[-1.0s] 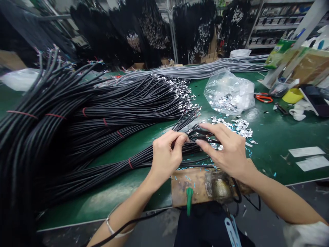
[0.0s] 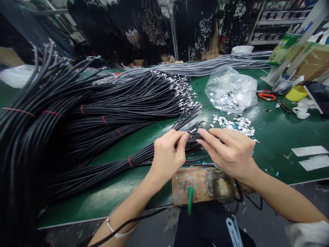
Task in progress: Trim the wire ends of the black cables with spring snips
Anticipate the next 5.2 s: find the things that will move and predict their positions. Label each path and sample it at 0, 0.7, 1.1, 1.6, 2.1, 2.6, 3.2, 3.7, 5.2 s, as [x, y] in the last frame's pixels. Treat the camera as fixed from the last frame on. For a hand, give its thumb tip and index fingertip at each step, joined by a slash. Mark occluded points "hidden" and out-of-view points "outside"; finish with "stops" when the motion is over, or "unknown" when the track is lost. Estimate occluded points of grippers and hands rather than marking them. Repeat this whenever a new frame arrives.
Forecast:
black spring snips: hidden hidden hidden [215, 140] [213, 144] [211, 131] [221, 130] [212, 138] [210, 141]
black cable with stripped end: [186, 136] [186, 136] [187, 136] [190, 139] [198, 146] [193, 141] [189, 134] [192, 140] [187, 137]
left hand: [187, 135]/[190, 140] [188, 136]/[190, 140] [188, 136]/[190, 142] [192, 139]/[193, 146] [199, 151]/[200, 153] [193, 142]/[190, 149] [191, 137]/[191, 140] [194, 140]/[190, 145] [188, 138]/[187, 141]
right hand: [201, 140]/[201, 131] [203, 140]/[201, 131] [204, 140]/[201, 132] [204, 140]/[202, 126] [203, 145]/[207, 151] [196, 136]/[204, 145] [209, 127]/[206, 123] [200, 138]/[197, 138] [196, 138]/[188, 136]

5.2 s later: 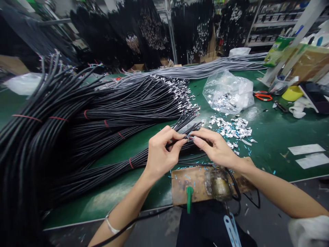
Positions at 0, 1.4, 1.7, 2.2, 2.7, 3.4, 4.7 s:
black spring snips: [207, 141] [206, 134] [206, 138] [209, 137] [211, 137] [210, 142] [208, 143]
black cable with stripped end: [184, 138] [190, 141] [190, 142] [188, 142] [188, 138] [189, 141] [183, 139]
left hand: [185, 139]/[184, 142] [193, 144]/[191, 142] [194, 141]/[192, 152] [192, 140]/[191, 151] [191, 140]/[188, 144] [192, 142]/[188, 144] [180, 140]/[182, 146]
right hand: [193, 139]/[185, 138] [192, 138]/[195, 142] [197, 136]/[200, 140] [206, 130]/[205, 132] [196, 137]/[194, 138] [197, 139]/[194, 140] [193, 140]/[186, 137]

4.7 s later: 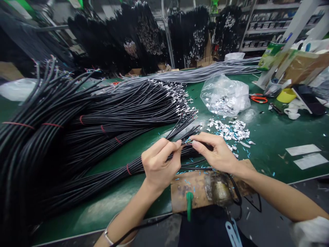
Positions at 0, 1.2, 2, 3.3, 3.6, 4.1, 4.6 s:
black spring snips: [208, 146] [210, 143] [210, 135] [227, 118] [215, 139] [208, 133] [211, 141]
black cable with stripped end: [182, 143] [184, 141] [188, 147] [185, 141] [187, 140] [189, 144] [187, 141]
left hand: [179, 144]/[181, 150] [184, 143]/[186, 151] [188, 147]/[187, 152] [190, 145]/[187, 147] [188, 143]/[186, 147] [192, 143]/[190, 151] [189, 141]/[188, 150]
right hand: [192, 143]/[185, 141] [194, 141]/[190, 138] [190, 145]/[196, 142] [212, 117]/[210, 123] [195, 138]/[192, 139] [195, 145]/[194, 148] [193, 143]/[189, 143]

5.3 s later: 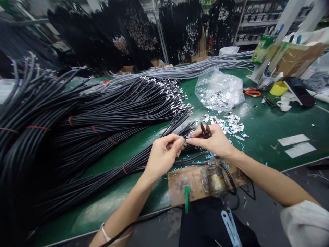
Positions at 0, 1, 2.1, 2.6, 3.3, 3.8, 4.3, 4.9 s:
black spring snips: [206, 132] [205, 131] [200, 142] [200, 139] [203, 141] [210, 145] [210, 132] [210, 136]
black cable with stripped end: [183, 139] [178, 134] [177, 138] [178, 136] [181, 136] [184, 146] [187, 142] [183, 141]
left hand: [186, 138]/[185, 146] [180, 137]/[181, 121] [181, 134]/[180, 146] [180, 134]/[180, 145] [182, 137]/[181, 139] [185, 143]/[176, 159] [192, 143]/[188, 152] [188, 140]/[183, 153]
right hand: [186, 141]/[188, 141] [195, 132]/[188, 126] [192, 142]/[180, 129] [187, 137]/[180, 130] [189, 136]/[183, 132] [192, 147]/[184, 138] [189, 137]/[190, 135] [190, 137]/[185, 131]

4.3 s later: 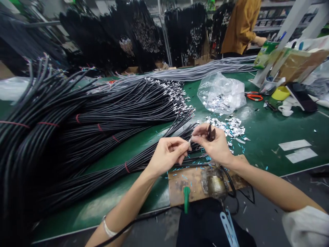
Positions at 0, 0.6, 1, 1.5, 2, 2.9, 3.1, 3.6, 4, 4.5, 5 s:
black spring snips: [211, 134] [210, 138] [203, 132] [210, 135] [211, 133] [209, 134] [212, 137] [209, 144] [208, 147] [206, 139] [207, 137]
black cable with stripped end: [188, 143] [185, 142] [181, 139] [187, 141] [191, 146] [189, 144] [190, 142] [188, 145] [187, 143] [184, 137] [181, 138]
left hand: [193, 144]/[189, 152] [190, 141]/[185, 154] [186, 142]/[183, 145] [185, 144]/[187, 142] [192, 144]/[188, 158] [197, 146]/[186, 152] [190, 141]/[186, 150] [189, 144]/[186, 150] [187, 140]/[184, 152] [182, 139]/[183, 144] [186, 138]/[181, 145]
right hand: [190, 138]/[191, 136] [191, 139]/[187, 132] [191, 139]/[185, 133] [192, 135]/[194, 140] [191, 137]/[195, 142] [193, 142]/[195, 144] [195, 142]/[195, 145] [197, 143]/[196, 150] [195, 144]/[192, 150] [190, 138]/[188, 138] [195, 136]/[193, 138]

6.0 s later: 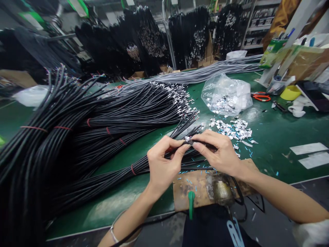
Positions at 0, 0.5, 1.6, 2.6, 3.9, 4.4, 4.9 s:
black spring snips: [208, 146] [211, 141] [212, 136] [206, 140] [209, 146] stops
black cable with stripped end: [184, 142] [186, 145] [188, 139] [189, 147] [182, 146] [184, 142] [182, 145]
left hand: [188, 145]/[186, 147] [187, 141]/[182, 158] [189, 142]/[192, 141] [193, 150]/[188, 152] [180, 146]/[182, 150] [184, 145]/[185, 147] [187, 140]/[179, 159]
right hand: [194, 145]/[190, 140] [194, 147]/[191, 138] [199, 134]/[200, 139] [194, 145]/[195, 147] [193, 144]/[185, 146] [193, 142]/[187, 141] [193, 142]/[189, 141]

